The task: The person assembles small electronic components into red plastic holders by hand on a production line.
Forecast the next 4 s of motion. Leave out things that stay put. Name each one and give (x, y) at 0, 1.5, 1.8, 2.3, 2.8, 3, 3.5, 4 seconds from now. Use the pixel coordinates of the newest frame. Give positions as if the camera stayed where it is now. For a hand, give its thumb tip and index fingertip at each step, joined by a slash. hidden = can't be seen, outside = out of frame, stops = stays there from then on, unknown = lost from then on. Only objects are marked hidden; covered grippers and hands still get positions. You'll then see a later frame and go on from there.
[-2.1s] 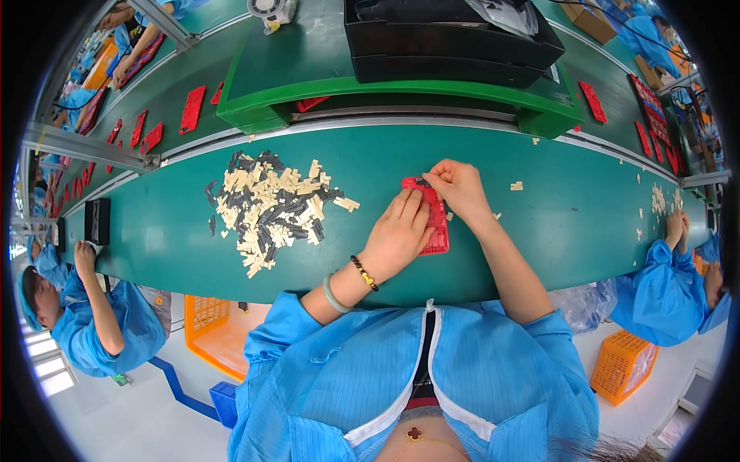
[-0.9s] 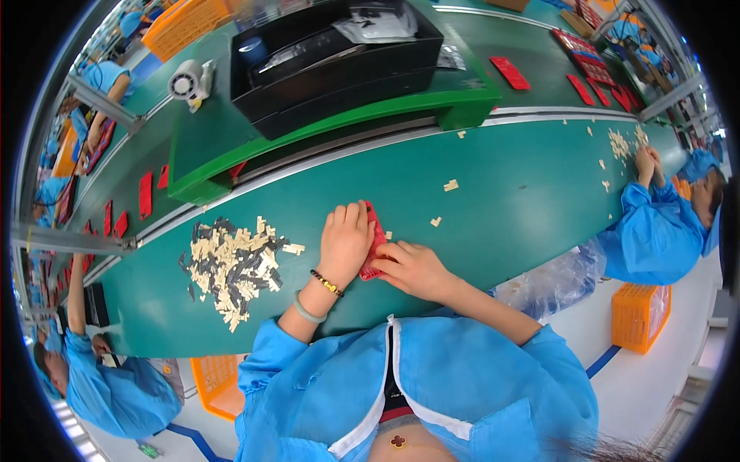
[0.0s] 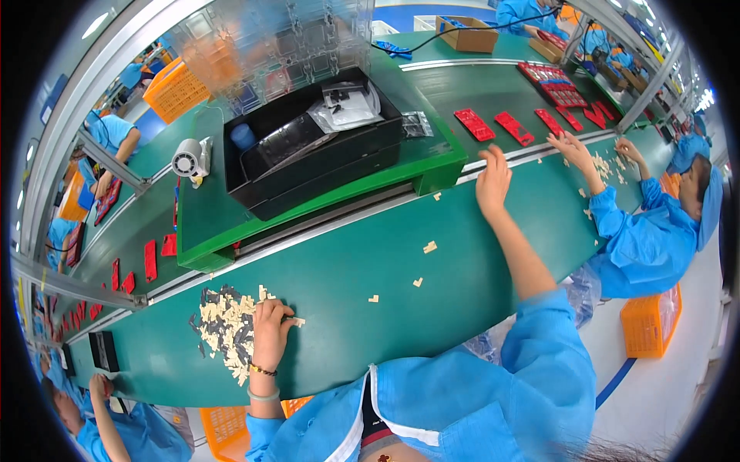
red plastic holder: (474, 125) (474, 125) (374, 321) (364, 327) stops
small black adhesive component: (295, 321) (343, 294) (353, 280) (347, 298) (367, 319) (360, 317) (346, 294) (362, 286)
left hand: (293, 322)/(289, 315) (339, 297)/(334, 285) (377, 324)/(372, 294) (352, 305)/(351, 299) (365, 320)/(365, 314) (360, 319)/(357, 315) (347, 303)/(348, 294) (367, 329)/(361, 308)
right hand: (482, 170)/(479, 155) (350, 291)/(349, 284) (360, 278)/(361, 274) (359, 296)/(359, 292) (378, 307)/(375, 294) (364, 320)/(369, 306) (396, 292)/(394, 283) (369, 283)/(372, 283)

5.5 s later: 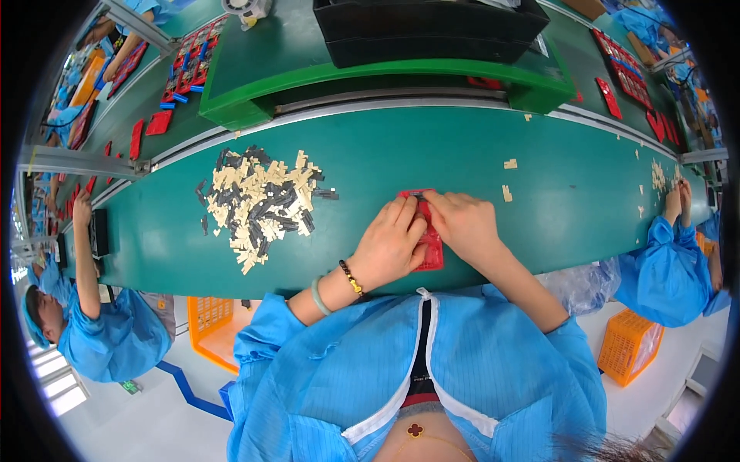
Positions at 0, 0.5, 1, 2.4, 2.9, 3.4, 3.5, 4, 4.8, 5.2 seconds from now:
red plastic holder: (424, 231) (424, 230) (389, 84) hidden hidden hidden hidden hidden hidden hidden
small black adhesive component: hidden hidden hidden (367, 214) (403, 211) (442, 263) hidden hidden hidden (434, 186)
left hand: (422, 245)/(422, 217) (423, 215)/(423, 188) (333, 160)/(325, 125) (361, 208)/(363, 196) (400, 220)/(407, 217) (427, 260)/(428, 258) (428, 255)/(430, 250) (434, 270)/(435, 269) (420, 225)/(425, 208) (406, 202)/(411, 163)
right hand: (432, 206)/(434, 195) (428, 271)/(427, 258) (408, 118)/(403, 104) (394, 226)/(395, 212) (412, 214)/(413, 200) (458, 207)/(451, 206) (481, 194)/(480, 186) (462, 210)/(461, 205) (455, 227)/(462, 217) (438, 191)/(444, 184)

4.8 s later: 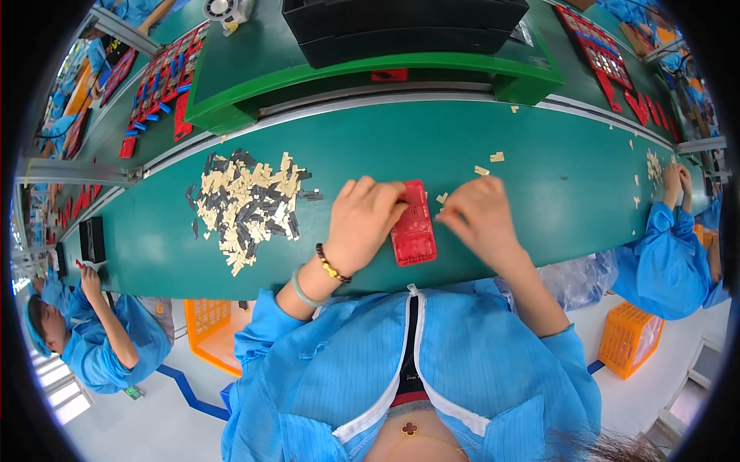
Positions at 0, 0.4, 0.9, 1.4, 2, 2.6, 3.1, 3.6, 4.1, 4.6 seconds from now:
red plastic holder: (412, 223) (412, 223) (412, 223) (413, 222) (412, 219) (415, 220) (414, 219) (419, 198) hidden hidden
left hand: (403, 222)/(407, 204) (389, 199)/(392, 160) (393, 209)/(396, 168) (418, 247)/(415, 211) (417, 245)/(415, 211) (420, 242)/(415, 204) (420, 206)/(417, 179) (374, 207)/(359, 170) (336, 182)/(316, 148) (370, 210)/(362, 174)
right hand: (440, 223)/(446, 213) (421, 187)/(426, 179) (412, 189)/(418, 180) (415, 182)/(420, 184) (413, 181)/(417, 184) (424, 195)/(426, 189) (416, 265)/(419, 247) (424, 237)/(421, 225) (374, 174)/(382, 133) (596, 235)/(613, 236)

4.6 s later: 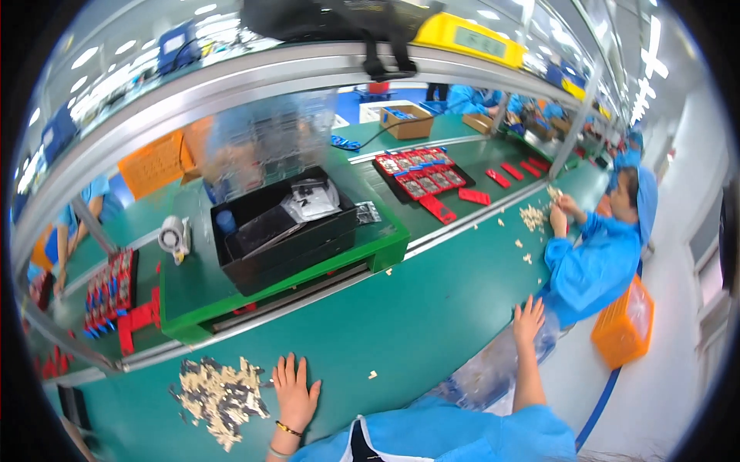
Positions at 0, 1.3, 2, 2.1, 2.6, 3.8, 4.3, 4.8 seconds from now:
red plastic holder: (474, 196) (471, 201) (472, 255) (460, 267) (342, 359) (348, 370) stops
small black adhesive component: hidden hidden hidden hidden (294, 370) (327, 354) (339, 359) (341, 370)
left hand: (318, 384)/(302, 361) (251, 394)/(244, 383) (230, 388)/(230, 385) (229, 390)/(232, 389) (292, 375)/(290, 369) (323, 362)/(328, 360) (329, 366)/(332, 363) (342, 375)/(335, 369)
right hand: (514, 306)/(529, 294) (468, 213)/(471, 207) (472, 271)/(474, 262) (460, 285)/(463, 277) (338, 384)/(333, 375) (332, 358)/(329, 342) (336, 354)/(333, 349) (377, 330)/(373, 321)

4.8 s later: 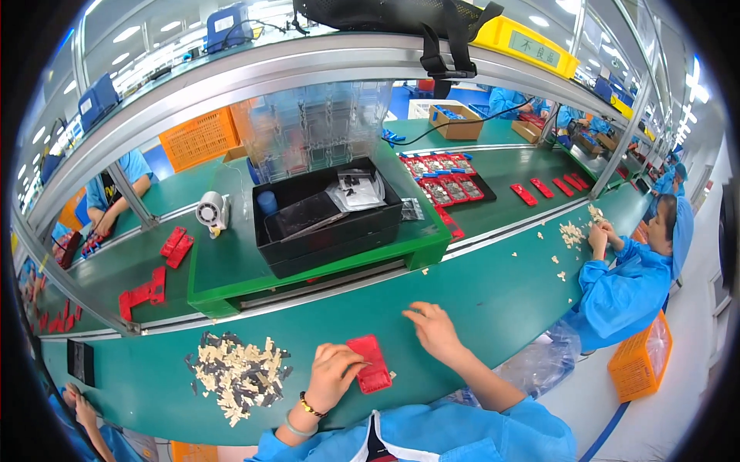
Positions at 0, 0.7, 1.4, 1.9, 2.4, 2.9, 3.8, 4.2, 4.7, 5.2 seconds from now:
small black adhesive component: (365, 363) (358, 367) (363, 367) (356, 364) (352, 353) (376, 332) (366, 338) stops
left hand: (365, 368)/(359, 361) (359, 371)/(357, 367) (360, 372)/(360, 369) (354, 365)/(352, 363) (343, 357)/(345, 340) (372, 382)/(371, 360) (382, 377)/(369, 352) stops
right hand: (407, 328)/(404, 318) (363, 375)/(370, 362) (369, 372)/(373, 362) (361, 371)/(368, 362) (361, 361)/(360, 353) (381, 328)/(382, 331) (369, 333)/(372, 335) stops

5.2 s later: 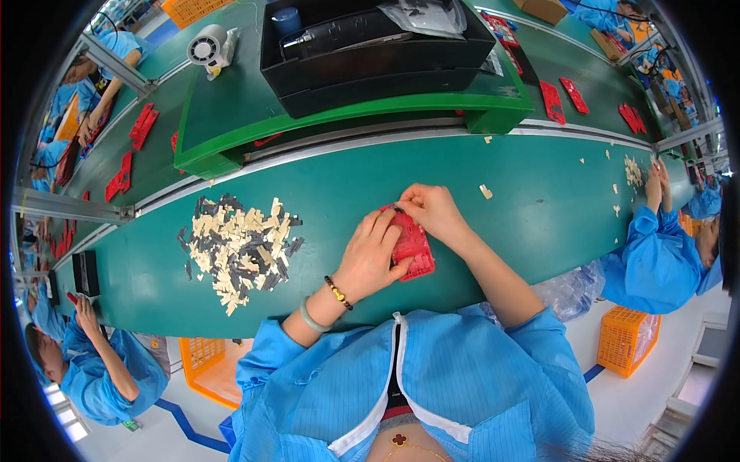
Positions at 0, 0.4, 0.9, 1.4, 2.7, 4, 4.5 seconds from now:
small black adhesive component: hidden hidden hidden hidden hidden (300, 220) (254, 232)
left hand: (406, 259)/(399, 228) (406, 260)/(399, 230) (407, 257)/(400, 228) (411, 223)/(408, 202) (251, 247)/(240, 246) (293, 223)/(293, 216) (251, 236)/(246, 242)
right hand: (400, 205)/(404, 205) (403, 212)/(409, 200) (410, 222)/(416, 211) (415, 279)/(414, 263) (490, 200)/(511, 178) (559, 148)/(562, 129) (552, 110)/(551, 95)

